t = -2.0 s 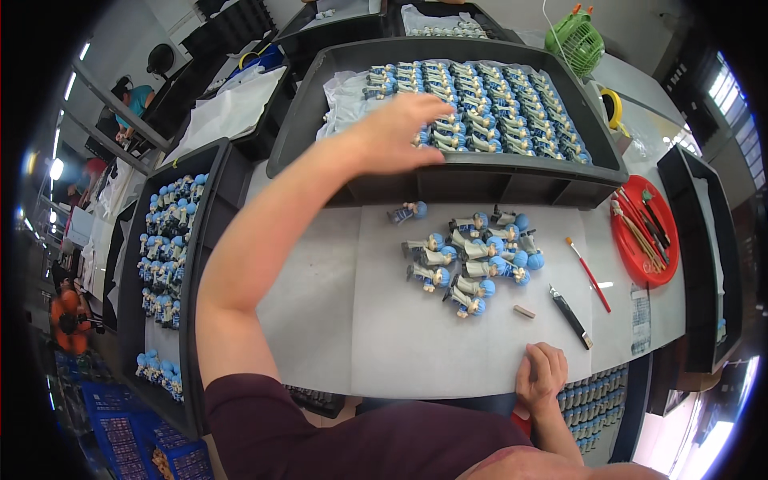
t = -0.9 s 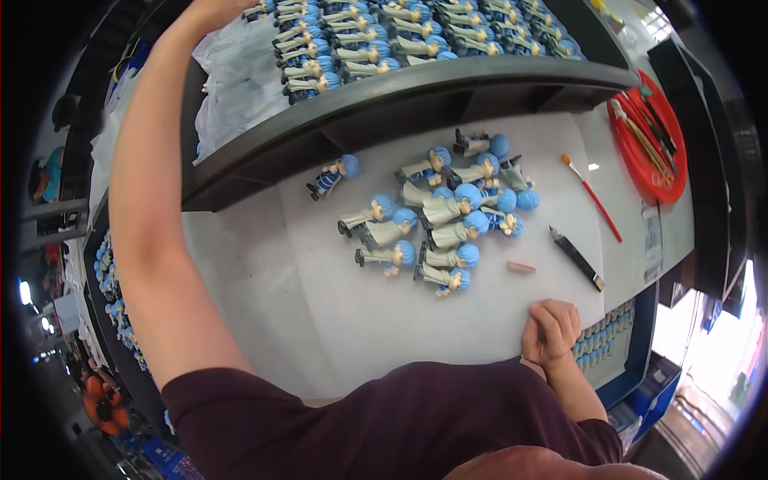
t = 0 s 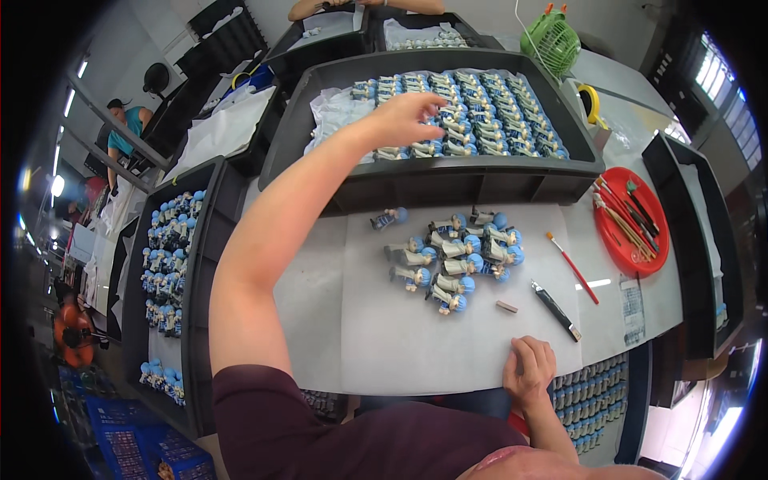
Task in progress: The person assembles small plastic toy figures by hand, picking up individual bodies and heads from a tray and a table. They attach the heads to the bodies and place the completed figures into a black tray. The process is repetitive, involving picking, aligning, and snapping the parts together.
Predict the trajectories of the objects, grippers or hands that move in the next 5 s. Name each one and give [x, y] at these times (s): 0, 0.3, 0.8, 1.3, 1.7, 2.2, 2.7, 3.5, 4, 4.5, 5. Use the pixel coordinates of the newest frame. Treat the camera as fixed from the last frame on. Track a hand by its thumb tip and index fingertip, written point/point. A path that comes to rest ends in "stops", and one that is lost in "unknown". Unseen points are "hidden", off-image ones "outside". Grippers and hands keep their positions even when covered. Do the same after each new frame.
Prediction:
blue-haired toy figure: hidden hidden hidden hidden hidden [377, 146] [447, 251] [426, 281] stops
bunch of blue-haired toy figures: [391, 151] [391, 151] [391, 151] [393, 146] [391, 145] [370, 126] [445, 224] [436, 242] [425, 235] stops
left hand: [438, 133]/[445, 104] [380, 168]/[397, 141] [385, 164]/[400, 142] [392, 172]/[399, 147] [389, 167]/[396, 142] [372, 145]/[380, 120] [432, 251]/[452, 211] [427, 265]/[452, 211] [427, 263]/[434, 199] [403, 140]/[404, 110] [396, 155]/[400, 116]

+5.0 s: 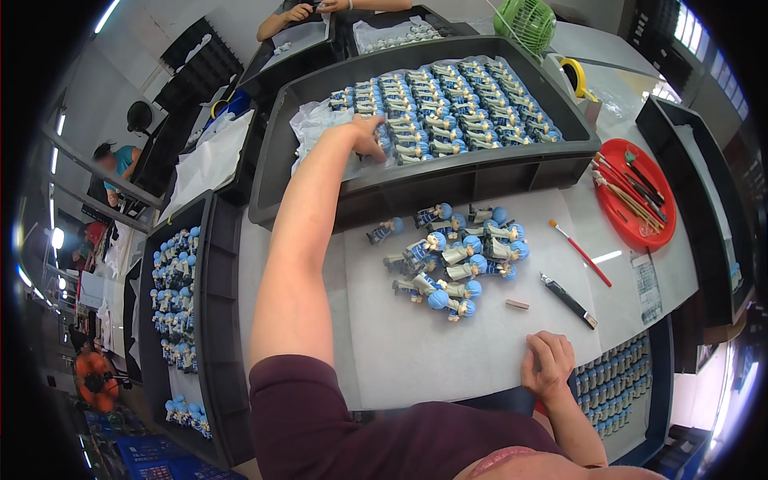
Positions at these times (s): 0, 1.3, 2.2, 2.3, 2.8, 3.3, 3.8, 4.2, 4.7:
blue-haired toy figure: [430, 292] [430, 292] [430, 292] [430, 292] [430, 292] [449, 338] [443, 348] [464, 369] [451, 366]
small sanding block: [517, 305] [517, 305] [562, 260] [560, 266] stops
bunch of blue-haired toy figures: [376, 139] [445, 244] stops
left hand: [382, 162]/[380, 121] [424, 298]/[441, 250] [451, 371]/[454, 357] [450, 370]/[453, 357] [452, 370]/[454, 356] [426, 360]/[419, 341] [440, 355]/[440, 327] [445, 359]/[460, 343] [434, 353]/[447, 335]
right hand: [533, 351]/[533, 338] [529, 341]/[531, 325] [570, 253]/[573, 242] [569, 266]/[572, 252] [480, 301]/[480, 282] [462, 346]/[465, 323] [474, 376]/[474, 365] [476, 374]/[481, 350] [473, 372]/[467, 355]

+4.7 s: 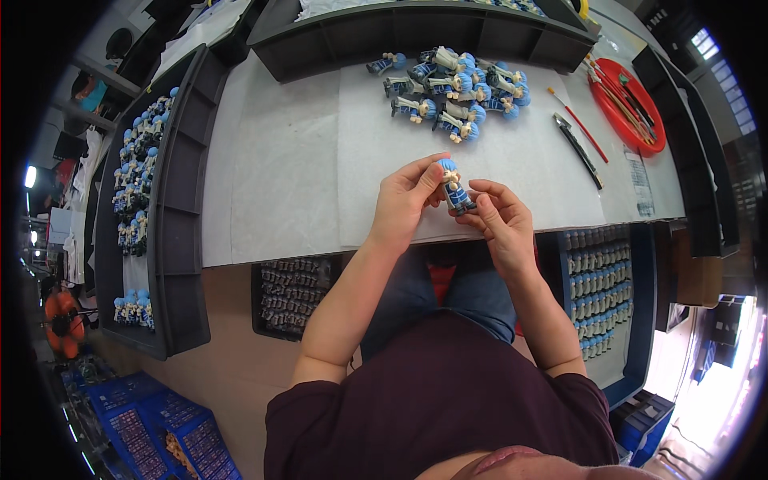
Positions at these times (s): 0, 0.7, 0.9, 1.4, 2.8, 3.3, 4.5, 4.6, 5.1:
small sanding block: [562, 122] [562, 122] [562, 122] [562, 111] [467, 182] hidden [480, 169] [475, 178] [476, 175]
left hand: [437, 164]/[449, 157] [458, 199]/[449, 171] [456, 198]/[448, 171] [455, 199]/[444, 175] [460, 190]/[449, 186] stops
right hand: [480, 196]/[470, 184] [576, 137]/[577, 128] [565, 144]/[568, 134] [561, 115]/[558, 106] [467, 176]/[474, 171] [469, 175]/[478, 170] [478, 166]/[494, 169] [475, 169]/[492, 174] [472, 170]/[490, 174]

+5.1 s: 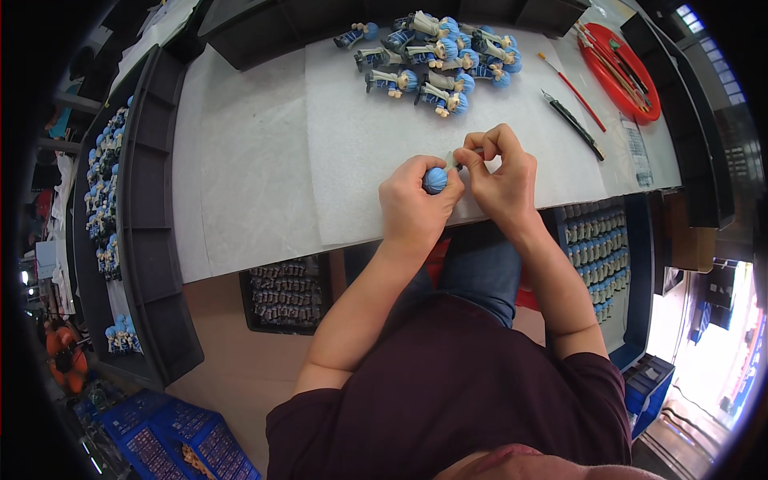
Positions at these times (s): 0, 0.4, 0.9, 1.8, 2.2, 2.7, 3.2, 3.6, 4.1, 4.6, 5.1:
blue-haired toy figure: [440, 175] [439, 175] [442, 175] [443, 175] [450, 163] [443, 166] [440, 169] [442, 169] stops
small sanding block: [470, 154] [468, 159] [475, 153] [473, 155] [510, 146] [492, 149] [460, 148] [474, 145] [490, 142] [505, 139] [476, 136]
left hand: [454, 174]/[439, 168] [453, 169]/[441, 164] [452, 172]/[441, 167] [455, 175]/[441, 171] [453, 174]/[448, 156] [451, 174]/[434, 153] [454, 169]/[439, 156] [454, 166]/[440, 152] [456, 169]/[440, 152] [456, 173]/[444, 157] [454, 173]/[439, 161]
right hand: [463, 146]/[485, 150] [465, 148]/[488, 155] [470, 146]/[493, 153] [471, 144]/[493, 153] [502, 142]/[523, 143] [487, 146]/[497, 134] [465, 143]/[471, 135] [467, 149]/[474, 139] [467, 144]/[478, 138] [501, 133]/[521, 132] [474, 141]/[489, 132]

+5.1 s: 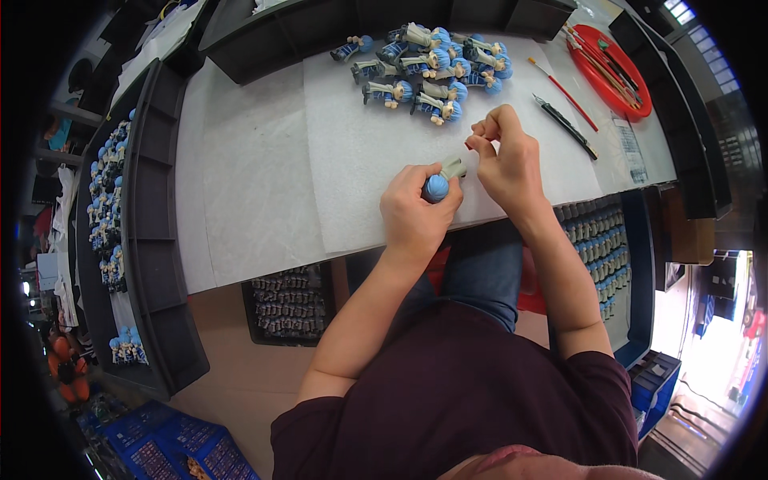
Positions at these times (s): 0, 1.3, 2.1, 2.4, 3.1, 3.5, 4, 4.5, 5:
blue-haired toy figure: [444, 180] [441, 184] [447, 179] [450, 185] [434, 164] [435, 166] [438, 167] [442, 169] [442, 172]
small sanding block: [473, 143] [465, 159] [553, 126] [555, 143] stops
left hand: [453, 179]/[438, 168] [450, 185]/[435, 182] [446, 185]/[441, 184] [453, 194]/[441, 173] [416, 161]/[410, 133] [417, 167]/[411, 138] [422, 162]/[415, 140] [424, 161]/[423, 143] [432, 167]/[424, 139]
right hand: [471, 147]/[485, 138] [467, 157]/[479, 150] [545, 129]/[561, 120] [475, 171]/[466, 154] [448, 190]/[451, 155] [445, 195]/[452, 150] [439, 205]/[448, 154] [439, 211]/[449, 155] [437, 212]/[449, 151]

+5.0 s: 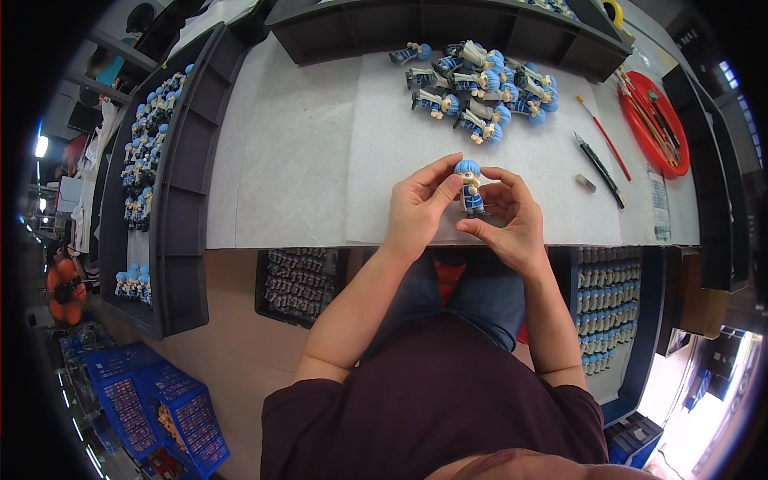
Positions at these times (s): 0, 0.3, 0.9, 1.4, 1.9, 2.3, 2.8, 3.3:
blue-haired toy figure: [470, 188] [465, 179] [467, 177] [471, 185] [464, 184] [465, 188] [537, 212] [619, 359]
left hand: [462, 182]/[461, 154] [470, 191]/[453, 152] [471, 196]/[455, 150] [451, 175]/[449, 157] [444, 173]/[442, 144] [451, 177]/[445, 153] [422, 164]/[422, 160] [415, 156]/[419, 153]
right hand: [458, 225]/[482, 170] [459, 218]/[482, 168] [461, 213]/[479, 168] [480, 209]/[488, 170] [500, 210]/[498, 178] [474, 215]/[494, 179] [533, 229]/[550, 216] [617, 357]/[621, 359]

